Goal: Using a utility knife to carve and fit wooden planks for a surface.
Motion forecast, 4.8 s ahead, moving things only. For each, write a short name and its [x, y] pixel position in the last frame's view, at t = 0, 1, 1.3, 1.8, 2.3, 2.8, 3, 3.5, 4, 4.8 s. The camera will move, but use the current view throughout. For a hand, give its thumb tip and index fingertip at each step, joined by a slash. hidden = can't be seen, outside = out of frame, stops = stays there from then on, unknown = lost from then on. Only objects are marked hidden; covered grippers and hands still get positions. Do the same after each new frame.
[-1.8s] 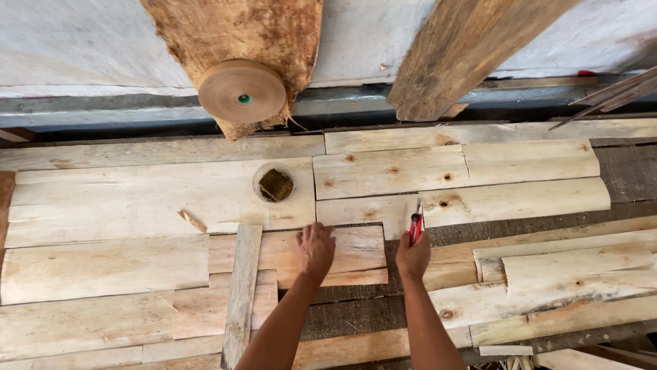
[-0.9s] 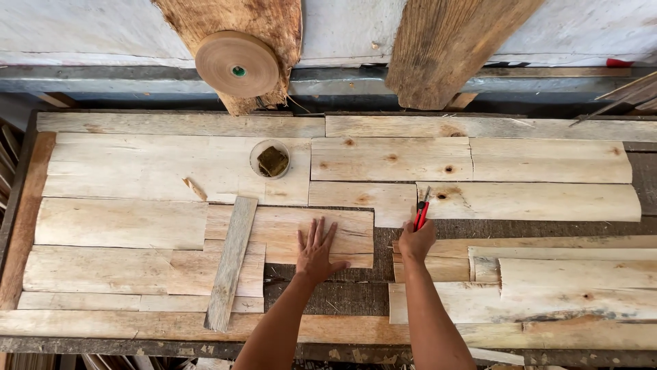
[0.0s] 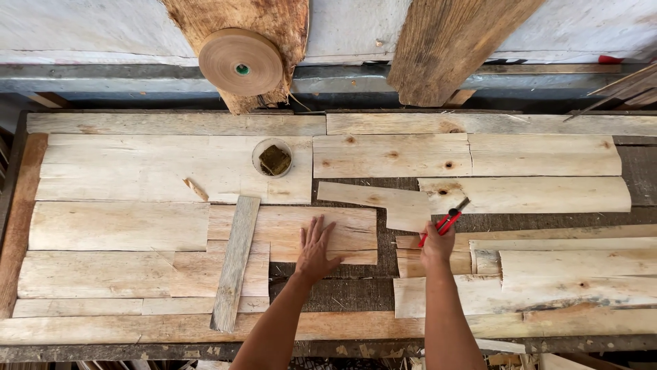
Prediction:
red utility knife: [446, 222] [370, 228] [368, 228] [366, 214] [379, 193] [373, 224] [381, 227] [361, 234] [344, 232] [339, 233]
L-shaped pale veneer piece: [378, 200] [378, 225] [381, 226] [381, 221] [369, 222] [329, 231] [320, 235] [274, 234] stops
left hand: [345, 259]/[331, 220] [326, 247]/[320, 226] [337, 230]/[333, 236] [344, 227]/[347, 231] [339, 208]/[341, 207] [331, 209]/[336, 205] [341, 208]/[347, 204] [314, 218]/[316, 207] [318, 245]/[330, 219] [326, 246]/[330, 217]
right hand: [428, 220]/[437, 221] [368, 237]/[373, 235] [366, 237]/[372, 231] [373, 222]/[374, 212] [379, 207]/[382, 202] [367, 234]/[366, 228] [371, 234]/[369, 228] [354, 238]/[353, 239] [345, 249]/[353, 223] [341, 251]/[346, 224]

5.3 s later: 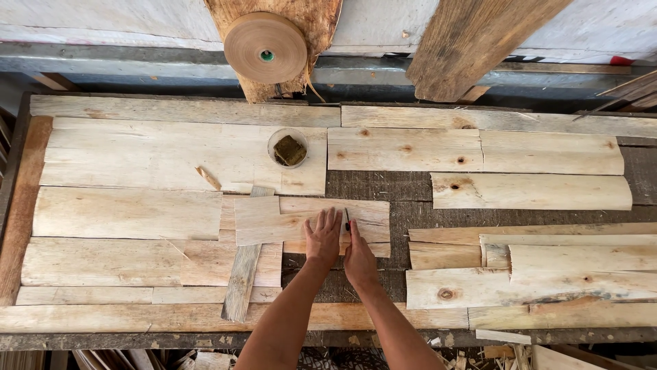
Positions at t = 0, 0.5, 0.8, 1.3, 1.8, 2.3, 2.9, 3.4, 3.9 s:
red utility knife: [349, 226] [345, 225] [344, 226] [344, 229] [346, 233] [349, 244] [347, 224] stops
right hand: [350, 246]/[356, 219] [347, 248]/[352, 219] [346, 248]/[351, 219] [346, 251]/[352, 222] [347, 254]/[353, 227] [349, 267]/[355, 240] [350, 243]/[354, 217] stops

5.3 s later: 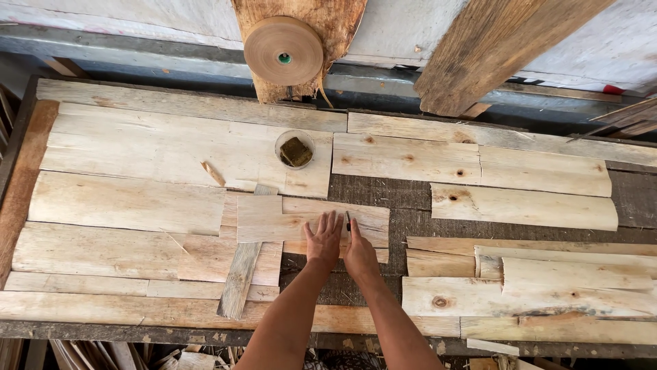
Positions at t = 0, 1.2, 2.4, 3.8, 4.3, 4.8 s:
red utility knife: [349, 226] [349, 228] [353, 245] [351, 256] [350, 226] [349, 227]
right hand: [349, 240]/[357, 218] [349, 248]/[356, 223] [353, 269]/[361, 242] [353, 279]/[359, 251] [349, 245]/[357, 219] [349, 246]/[356, 220]

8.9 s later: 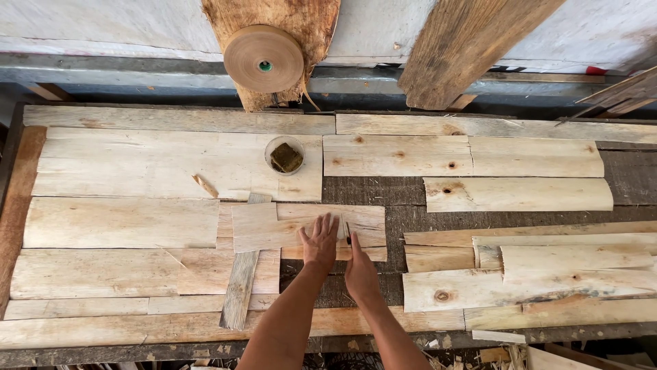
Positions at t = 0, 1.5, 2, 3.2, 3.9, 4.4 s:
red utility knife: [349, 238] [349, 257] [345, 227] [348, 233] [346, 248] [349, 237]
right hand: [350, 260]/[358, 231] [350, 278]/[355, 250] [345, 242]/[352, 218] [350, 251]/[357, 226] [347, 272]/[353, 244] [350, 254]/[356, 229]

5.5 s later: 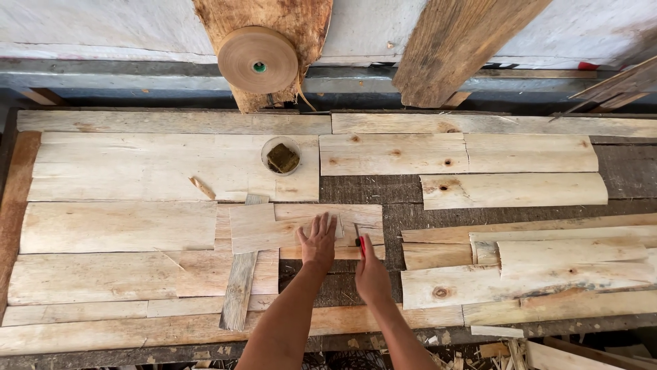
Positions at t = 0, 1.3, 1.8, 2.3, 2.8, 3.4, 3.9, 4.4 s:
red utility knife: [361, 244] [349, 256] [360, 225] [346, 230] [348, 244] [350, 254] [367, 225] [371, 231]
right hand: [359, 261]/[366, 234] [352, 274]/[356, 246] [362, 235]/[366, 232] [349, 244]/[355, 219] [350, 260]/[356, 235] [354, 270]/[358, 244] [372, 236]/[376, 229] [347, 221]/[335, 209]

